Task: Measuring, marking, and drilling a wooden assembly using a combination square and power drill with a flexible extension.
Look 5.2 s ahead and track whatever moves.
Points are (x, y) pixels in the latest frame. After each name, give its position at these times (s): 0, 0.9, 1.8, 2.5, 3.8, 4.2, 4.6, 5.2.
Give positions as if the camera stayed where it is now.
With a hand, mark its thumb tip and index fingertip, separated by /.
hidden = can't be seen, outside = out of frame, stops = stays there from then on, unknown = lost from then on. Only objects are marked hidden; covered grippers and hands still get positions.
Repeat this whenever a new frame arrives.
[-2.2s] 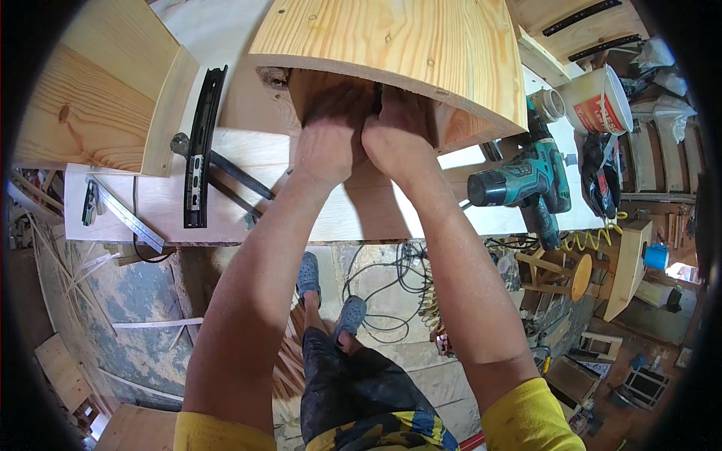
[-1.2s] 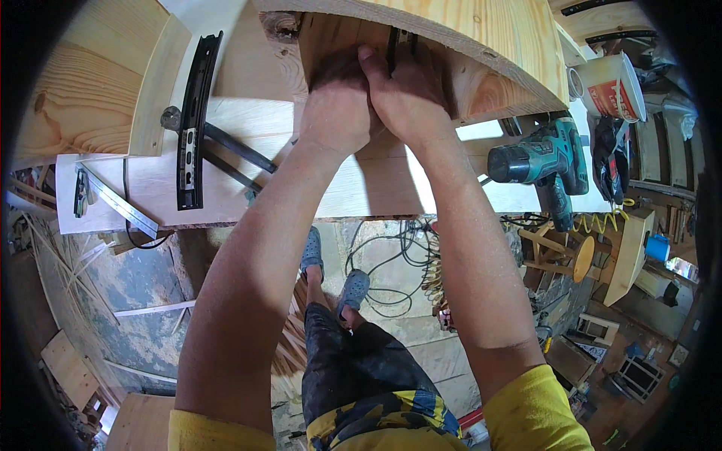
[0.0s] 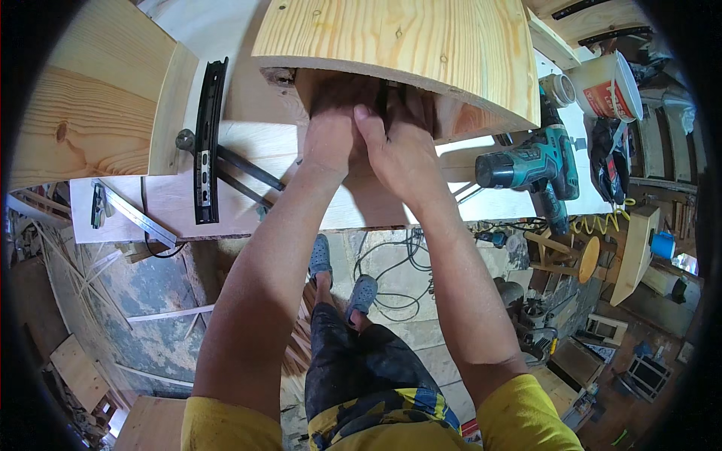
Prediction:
black metal drawer slide: (390, 92) (393, 97) (393, 89) (395, 85) (410, 101) stops
left hand: (359, 125)/(356, 107) (376, 113)/(379, 84) (375, 110)/(378, 84) (368, 111)/(378, 85) (369, 112)/(374, 75) (363, 142)/(357, 110) (358, 288)/(361, 263) (295, 233)/(287, 216)
right hand: (361, 113)/(393, 100) (382, 162)/(398, 116) (382, 158)/(396, 115) (382, 151)/(396, 103) (424, 263)/(437, 225) (446, 287)/(452, 262) (489, 260)/(489, 243) (529, 152)/(521, 162)

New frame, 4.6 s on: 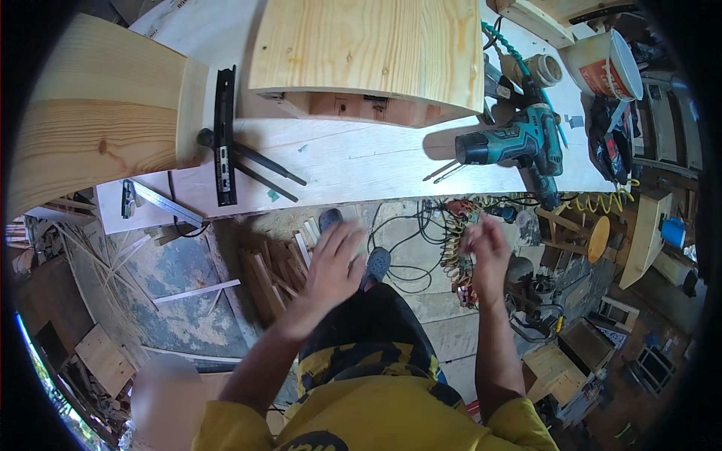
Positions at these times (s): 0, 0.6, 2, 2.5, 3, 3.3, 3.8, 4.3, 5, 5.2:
teal cordless drill with flexible extension: (541, 133) (538, 132) (598, 239) (570, 372) (556, 389) (554, 387) (552, 381) (539, 382) (510, 389) (503, 371)
left hand: (358, 255)/(359, 232) (302, 209)/(295, 195) (353, 213)/(357, 214) (432, 214)/(432, 203) (461, 251)/(473, 241) (466, 261)/(477, 252) (458, 267)/(468, 254) (439, 257)/(448, 256) (395, 246)/(397, 230) (380, 213)/(379, 192)
right hand: (478, 231)/(480, 215) (516, 130)/(509, 140) (574, 259)/(568, 233) (539, 388)/(544, 355) (528, 396)/(531, 369) (527, 395)/(530, 367) (522, 390)/(525, 364) (506, 390)/(516, 363) (482, 391)/(501, 362) (468, 377)/(491, 345)

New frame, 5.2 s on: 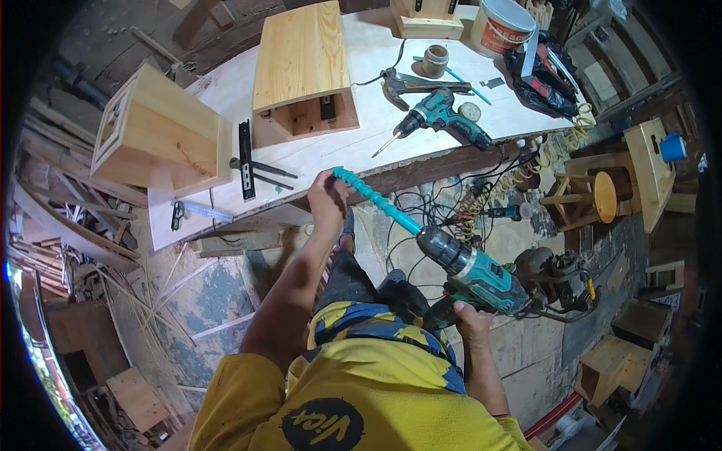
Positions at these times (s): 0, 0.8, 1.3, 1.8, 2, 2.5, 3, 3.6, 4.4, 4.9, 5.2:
teal cordless drill with flexible extension: (477, 274) (410, 223) (396, 215) (369, 211) (377, 213) (361, 214) (368, 207) (371, 197) stops
left hand: (343, 180)/(340, 169) (320, 139)/(321, 137) (317, 127)/(315, 128) (314, 115)/(317, 108) (322, 113)/(319, 110) (323, 115)/(319, 104) (321, 108)/(314, 103) (308, 109)/(314, 104) (324, 109)/(313, 109) (312, 110)/(321, 102) (323, 110)/(315, 107)
right hand: (455, 304)/(473, 272) (397, 254)/(407, 232) (381, 243)/(387, 223) (352, 243)/(361, 214) (355, 244)/(365, 215) (344, 240)/(346, 216) (351, 227)/(349, 211) (351, 222)/(361, 196) (355, 220)/(364, 195) (355, 222)/(368, 195) (351, 222)/(376, 191)

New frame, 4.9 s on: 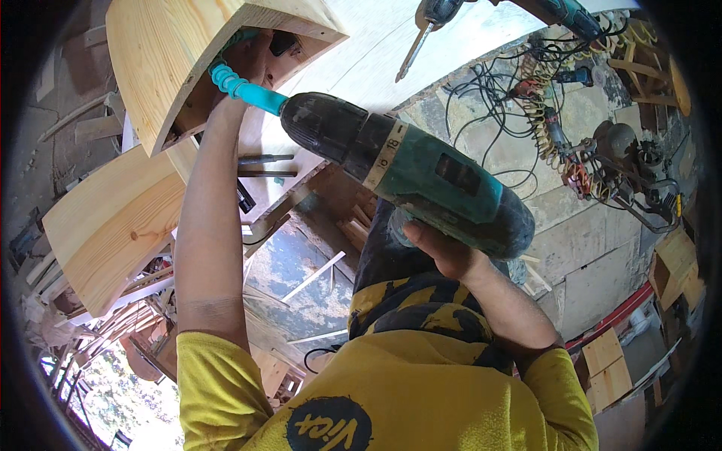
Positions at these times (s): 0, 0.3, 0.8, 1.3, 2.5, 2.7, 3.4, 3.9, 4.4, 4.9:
left hand: (262, 42)/(269, 23) (276, 35)/(265, 35) (254, 48)/(256, 34) (263, 34)/(256, 25) (253, 35)/(253, 22) (256, 34)/(257, 19) (262, 34)/(257, 24) (269, 33)/(256, 29) (259, 35)/(256, 23) (251, 31)/(243, 30)
right hand: (406, 233)/(413, 167) (399, 231)/(425, 157) (403, 239)/(405, 187) (402, 231)/(406, 183) (402, 234)/(422, 168) (400, 238)/(415, 172) (400, 238)/(420, 170) (410, 244)/(414, 184) (408, 244)/(406, 189) (410, 244)/(404, 193)

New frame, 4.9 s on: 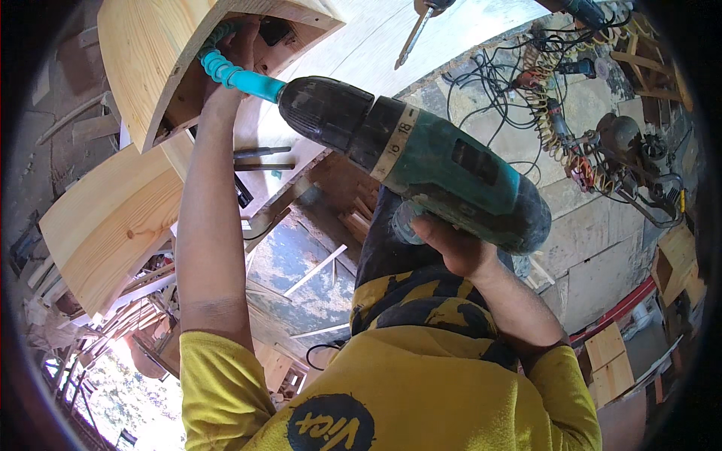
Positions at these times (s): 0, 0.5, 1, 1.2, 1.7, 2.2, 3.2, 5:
teal cordless drill with flexible extension: (430, 159) (430, 161) (433, 158) (432, 158) (432, 157) (430, 156) (413, 164) (423, 157)
right hand: (411, 238)/(405, 184) (421, 244)/(415, 185) (418, 245)/(417, 181) (418, 237)/(420, 173) (416, 241)/(416, 179) (414, 240)/(411, 181) (402, 238)/(397, 171) (395, 221)/(425, 125)

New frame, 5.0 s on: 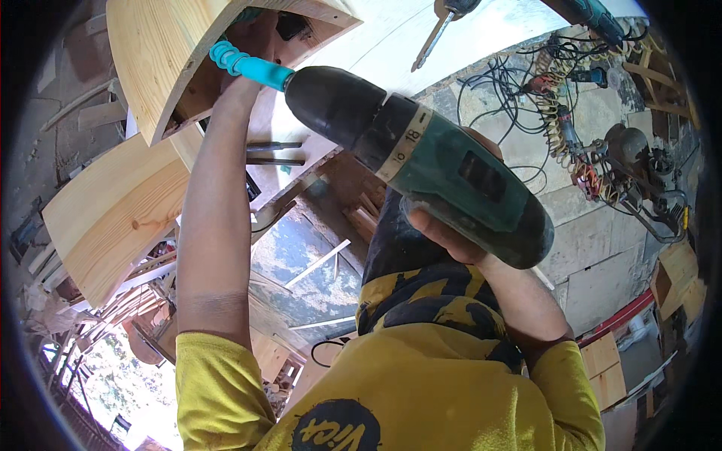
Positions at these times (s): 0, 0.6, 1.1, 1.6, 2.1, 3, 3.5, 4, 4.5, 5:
teal cordless drill with flexible extension: (438, 165) (442, 159) (451, 151) (454, 153) (465, 144) (516, 112) (522, 115) (518, 116) (515, 119) (506, 119)
left hand: (264, 20)/(248, 7) (266, 20)/(249, 7) (270, 20)/(251, 6) (273, 19)/(254, 4) (276, 17)/(254, 3) outside (222, 23)/outside (222, 9)/outside outside outside
right hand: (406, 226)/(441, 132) (407, 227)/(445, 128) (411, 213)/(455, 122) (412, 213)/(444, 127) (425, 206)/(456, 122) (469, 167)/(483, 105) (470, 160)/(507, 96) (463, 164)/(497, 100) (459, 165)/(492, 102) (454, 165)/(472, 110)

